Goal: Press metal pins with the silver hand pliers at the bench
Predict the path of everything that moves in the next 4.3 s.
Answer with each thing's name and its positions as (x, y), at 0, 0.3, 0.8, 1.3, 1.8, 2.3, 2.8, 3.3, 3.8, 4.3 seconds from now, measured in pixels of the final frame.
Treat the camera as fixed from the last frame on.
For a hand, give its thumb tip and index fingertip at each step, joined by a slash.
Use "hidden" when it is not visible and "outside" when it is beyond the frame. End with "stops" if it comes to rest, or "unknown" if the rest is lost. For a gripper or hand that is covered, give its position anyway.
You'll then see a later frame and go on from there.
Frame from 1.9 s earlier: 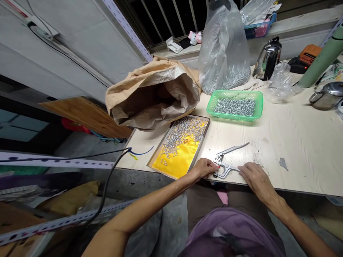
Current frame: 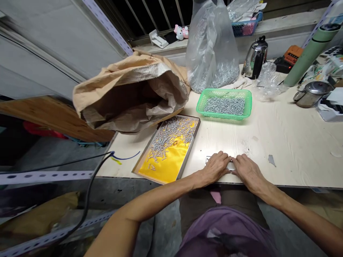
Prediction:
silver hand pliers: (228, 165) (228, 163) (218, 164) (220, 158) (213, 167) (215, 166) stops
left hand: (230, 170)/(230, 162) (232, 166)/(228, 164) (238, 183)/(239, 169) (219, 169)/(221, 157) (177, 137)/(181, 137) (180, 142)/(181, 144) (184, 145)/(186, 147) (210, 171)/(208, 174) (211, 174)/(207, 177) (211, 174)/(207, 178)
right hand: (234, 166)/(232, 162) (234, 162)/(233, 165) (236, 146)/(235, 148) unknown

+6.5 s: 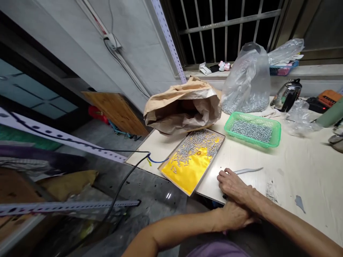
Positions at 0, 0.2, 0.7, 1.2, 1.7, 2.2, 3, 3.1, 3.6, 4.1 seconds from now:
silver hand pliers: (239, 178) (236, 188) (238, 186) (238, 186) (238, 187) (237, 186) (237, 189) (237, 189) (248, 191) (249, 189)
small metal pin: hidden hidden hidden hidden (228, 186) (227, 190) (227, 194) (226, 194) hidden hidden
left hand: (260, 220)/(261, 199) (254, 213)/(253, 205) (206, 149)/(207, 153) (203, 154)/(204, 158) (227, 185)/(225, 187) (228, 193)/(224, 196) (230, 195)/(221, 202) (226, 190)/(220, 197) (247, 199)/(252, 180) (249, 194)/(249, 184)
right hand: (223, 185)/(221, 187) (222, 165)/(222, 169) (245, 172)/(240, 171) (252, 196)/(246, 193) (252, 197)/(248, 195) (255, 198)/(248, 196) (248, 196)/(247, 182) (249, 195)/(248, 184) (254, 201)/(254, 183) (256, 193)/(255, 187)

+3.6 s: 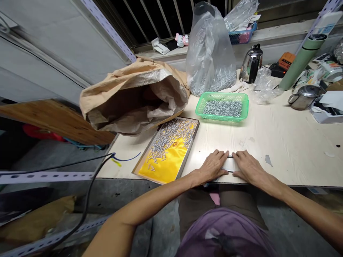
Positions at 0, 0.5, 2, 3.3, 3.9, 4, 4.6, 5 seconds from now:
silver hand pliers: (228, 164) (228, 162) (213, 164) (218, 160) (218, 162) stops
small metal pin: hidden hidden hidden (210, 167) (211, 170) (211, 171) (212, 173) (211, 174)
left hand: (227, 171)/(230, 154) (229, 166)/(228, 158) (182, 139)/(184, 142) (212, 166)/(209, 170) (214, 171)/(209, 176) (216, 172)/(209, 178) (216, 173)/(211, 177) (217, 172)/(212, 177)
right hand: (234, 171)/(232, 156) (234, 164)/(233, 159) (203, 171)/(204, 174) (231, 162)/(232, 167) (236, 163)/(233, 168) (236, 164)/(233, 168) (227, 170)/(220, 147) (226, 168)/(220, 148)

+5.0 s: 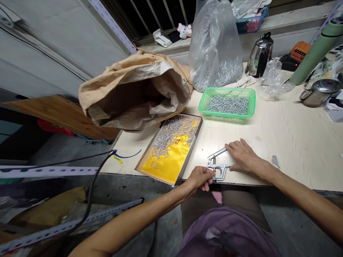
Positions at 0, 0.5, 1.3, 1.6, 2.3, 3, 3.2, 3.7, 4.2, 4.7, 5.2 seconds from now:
silver hand pliers: (221, 163) (222, 164) (233, 161) (234, 158) (219, 165) (216, 166) (216, 166) (220, 166) stops
small metal pin: hidden hidden hidden hidden hidden hidden hidden (190, 143) (212, 169) (212, 170) (212, 172)
left hand: (220, 172)/(215, 177) (214, 168)/(211, 171) (233, 164)/(232, 160) (234, 163)/(233, 157) (250, 190)/(247, 171) (182, 136)/(185, 136) (183, 135)/(185, 137) (192, 144)/(191, 144) (214, 169)/(211, 173) (213, 173)/(211, 176) (214, 173)/(211, 176)
right hand: (230, 167)/(223, 146) (231, 166)/(230, 156) (239, 161)/(239, 159) (239, 161)/(237, 155) (213, 164)/(211, 165) (220, 107)/(218, 104) (228, 131)/(225, 128) (235, 168)/(233, 168) (236, 169)/(233, 169) (236, 168)/(233, 169) (232, 170)/(228, 148)

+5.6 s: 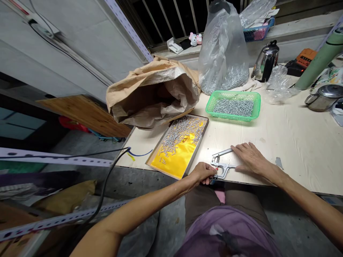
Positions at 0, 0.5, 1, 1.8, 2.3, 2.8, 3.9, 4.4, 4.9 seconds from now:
silver hand pliers: (223, 163) (232, 162) (237, 160) (224, 162) (224, 158) (220, 159) (224, 163) stops
left hand: (219, 171)/(214, 175) (230, 169)/(232, 155) (239, 164)/(239, 158) (247, 183)/(250, 174) (229, 188)/(232, 184) (193, 139)/(194, 140) (218, 166)/(213, 170) (218, 170)/(209, 173) (218, 173)/(210, 174)
right hand: (235, 167)/(229, 148) (238, 165)/(230, 152) (243, 163)/(241, 158) (241, 145)/(242, 145) (211, 168)/(212, 168) (206, 160)/(203, 162) (239, 170)/(235, 169) (240, 170)/(237, 171) (237, 173)/(234, 163)

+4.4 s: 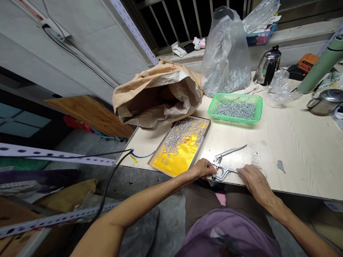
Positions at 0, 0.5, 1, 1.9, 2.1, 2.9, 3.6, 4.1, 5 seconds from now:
silver hand pliers: (225, 165) (225, 166) (224, 166) (235, 168) (234, 166) (221, 169) (223, 167) stops
left hand: (219, 172)/(210, 175) (219, 175)/(211, 176) (218, 174)/(210, 176) (233, 173)/(233, 163) (234, 168)/(231, 166) (245, 194)/(246, 178) (196, 143)/(198, 145) (194, 146)/(194, 150) (214, 170)/(213, 173)
right hand: (241, 172)/(238, 174) (238, 175)/(235, 166) (239, 172)/(235, 152) (242, 170)/(239, 166) (242, 167)/(239, 170) (217, 164)/(215, 164) (236, 109)/(233, 103) (236, 158)/(233, 157) (238, 176)/(234, 175)

